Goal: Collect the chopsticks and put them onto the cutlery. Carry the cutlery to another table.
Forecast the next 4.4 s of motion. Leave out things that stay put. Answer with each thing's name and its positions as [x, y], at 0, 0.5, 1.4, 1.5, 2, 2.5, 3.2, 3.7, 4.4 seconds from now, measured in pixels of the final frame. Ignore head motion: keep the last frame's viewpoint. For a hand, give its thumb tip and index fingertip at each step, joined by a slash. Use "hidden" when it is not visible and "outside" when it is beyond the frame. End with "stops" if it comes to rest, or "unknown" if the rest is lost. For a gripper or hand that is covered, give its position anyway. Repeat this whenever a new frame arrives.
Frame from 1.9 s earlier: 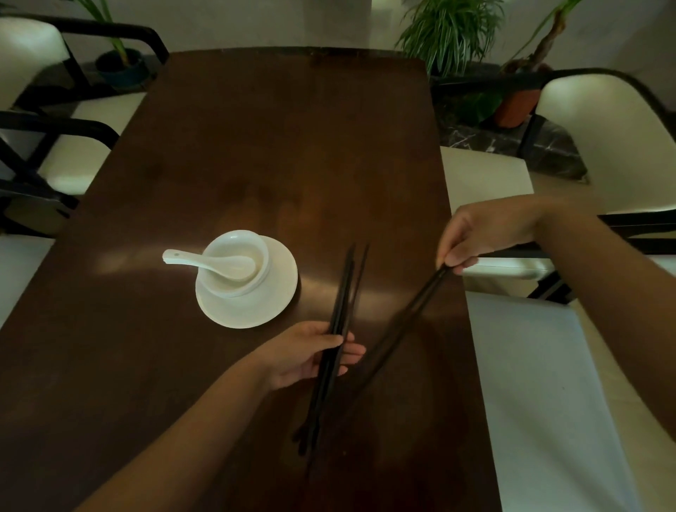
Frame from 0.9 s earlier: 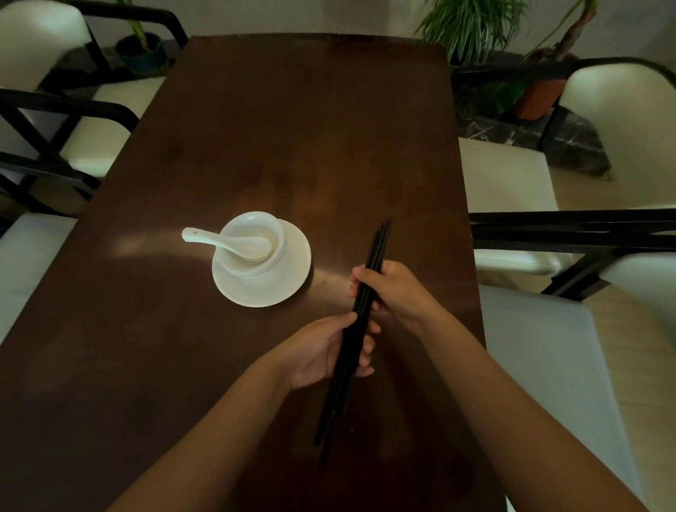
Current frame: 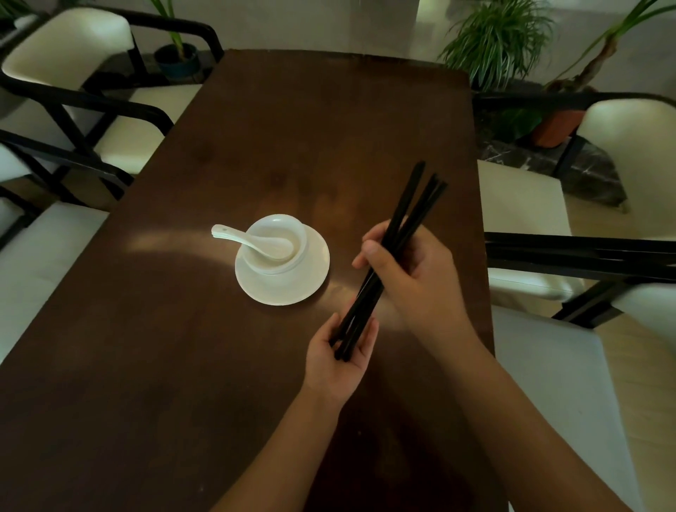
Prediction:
bundle of black chopsticks: [386, 262] [387, 261] [301, 278] [300, 279] [297, 282] [297, 280] [300, 288] [331, 335] outside
white ceramic spoon: [257, 243] [257, 243] [257, 243] [257, 243] [257, 243] [257, 243] [263, 248] [292, 287] outside
small white bowl: [275, 245] [275, 245] [275, 245] [275, 245] [275, 245] [275, 245] [277, 251] [309, 290] outside
white round plate: [282, 264] [282, 264] [282, 264] [282, 264] [282, 264] [282, 264] [284, 270] [314, 310] outside
left hand: [342, 315]/[362, 304] [337, 330]/[360, 321] [241, 310]/[257, 309] [241, 311]/[257, 309] [234, 306]/[250, 310] [198, 253]/[207, 258] [251, 249]/[259, 248] [273, 283]/[282, 278] outside
right hand: [362, 241]/[363, 244] [372, 234]/[362, 258] [316, 250]/[335, 256] [315, 249]/[337, 255] [341, 249]/[330, 261] [317, 281]/[321, 279] [317, 293]/[324, 285] [350, 339]/[360, 326] outside

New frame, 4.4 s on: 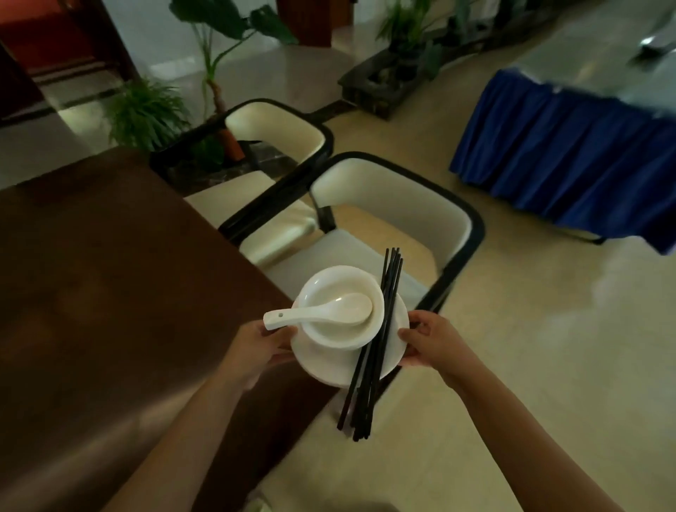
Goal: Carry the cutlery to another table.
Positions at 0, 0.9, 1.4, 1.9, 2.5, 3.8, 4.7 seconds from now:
bundle of black chopsticks: [377, 343] outside outside outside outside outside outside
white ceramic spoon: [322, 312] outside outside outside outside outside outside
small white bowl: [341, 307] outside outside outside outside outside outside
white round plate: [350, 331] outside outside outside outside outside outside
left hand: [302, 330]/[309, 322] outside outside outside outside outside outside
right hand: [407, 334]/[403, 322] outside outside outside outside outside outside

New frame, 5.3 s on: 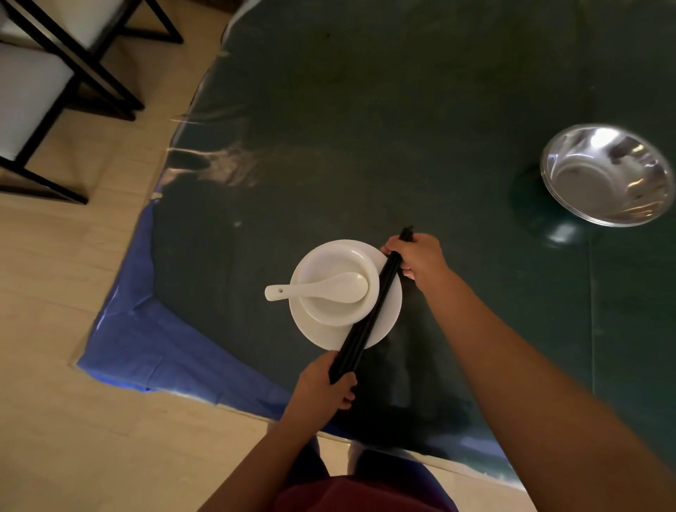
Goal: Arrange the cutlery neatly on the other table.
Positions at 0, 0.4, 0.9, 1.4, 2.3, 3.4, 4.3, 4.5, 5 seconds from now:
bundle of black chopsticks: [373, 306] [406, 295] [297, 172] [261, 147] [255, 149] stops
white ceramic spoon: [321, 289] [321, 289] [321, 289] [321, 289] [321, 289] [321, 289] [318, 289] [318, 290] [311, 214]
left hand: [350, 376]/[350, 362] [373, 369]/[391, 358] [260, 245]/[272, 232] [241, 188]/[248, 183] [245, 211]/[239, 181] [246, 205]/[250, 194] [286, 292]/[289, 291] [285, 290]/[292, 289] [279, 239]/[286, 228]
right hand: [388, 247]/[388, 248] [434, 220]/[433, 227] [318, 79]/[316, 85] [276, 88]/[275, 92] [265, 143]/[264, 115] [257, 145]/[259, 123] [346, 278]/[341, 269] [361, 292]/[357, 290] [346, 195]/[342, 183]

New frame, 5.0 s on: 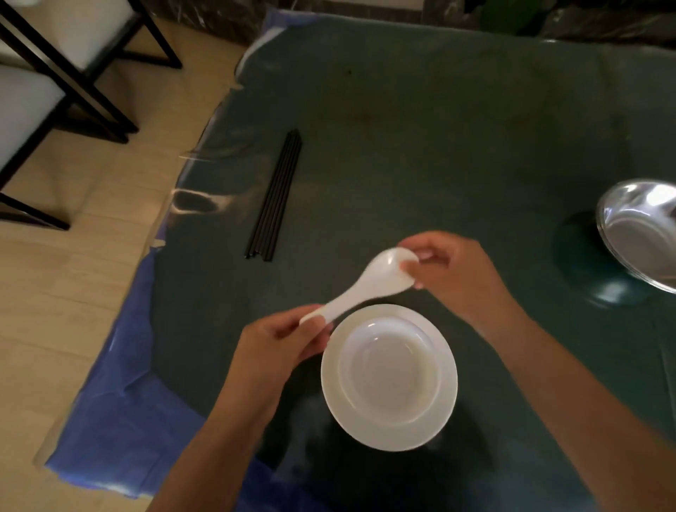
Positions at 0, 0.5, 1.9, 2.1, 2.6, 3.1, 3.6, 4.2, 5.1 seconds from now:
white ceramic spoon: [362, 288] [344, 194] [344, 187] stops
small white bowl: [388, 368] [388, 368] [388, 368] [389, 369] [416, 266] [420, 201] stops
white round plate: [389, 377] [389, 377] [389, 377] [389, 377] [389, 377] [389, 377] [389, 377] [385, 375] [502, 283]
left hand: [321, 317]/[335, 309] [324, 223]/[331, 219] [365, 430]/[383, 349] [364, 418]/[374, 362] [387, 308]/[390, 268] [397, 234]/[400, 213] [368, 254]/[369, 220] [325, 375]/[339, 352] [458, 276]/[476, 273]
right hand: [401, 263]/[397, 249] [356, 167]/[353, 163] [419, 391]/[409, 353] [417, 396]/[410, 361] [443, 294]/[439, 259] [449, 216]/[441, 194] [468, 264]/[471, 241] [444, 397]/[442, 379] [558, 311]/[552, 290]

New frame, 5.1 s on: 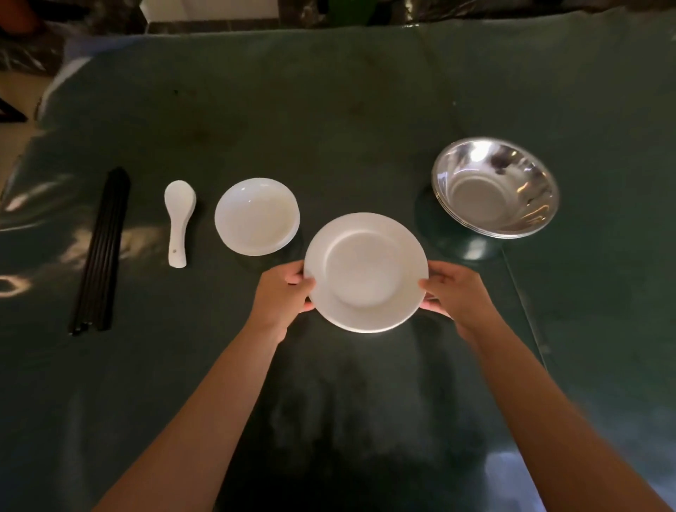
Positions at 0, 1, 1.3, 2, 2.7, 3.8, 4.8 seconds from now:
white ceramic spoon: [179, 221] [179, 221] [179, 221] [179, 221] [179, 221] [173, 215] [163, 206]
small white bowl: [257, 216] [257, 216] [257, 216] [257, 216] [256, 212] [235, 191] [235, 191]
white round plate: [365, 272] [358, 227] [356, 212] [353, 196] [358, 186] stops
left hand: [315, 281]/[325, 273] [340, 281]/[350, 261] [339, 269]/[343, 248] [332, 246]/[340, 229] [241, 256]/[246, 245] [174, 285]/[183, 257] [118, 321]/[134, 277]
right hand: [420, 285]/[410, 266] [394, 269]/[385, 255] [393, 261]/[385, 246] [384, 240]/[379, 230] [292, 252]/[280, 237] [177, 179]/[169, 166] [136, 169]/[119, 153]

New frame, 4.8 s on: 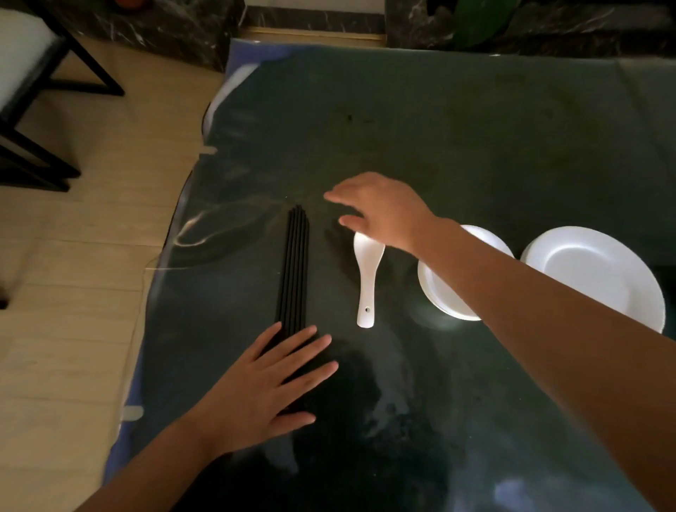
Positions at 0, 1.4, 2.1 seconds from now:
bundle of black chopsticks: [293, 290] [306, 279] [309, 266]
left hand: [317, 410]/[335, 357] [289, 374]/[319, 329] [312, 373]/[329, 326]
right hand: [337, 222]/[317, 198] [330, 207]/[309, 205] [344, 196]/[328, 187]

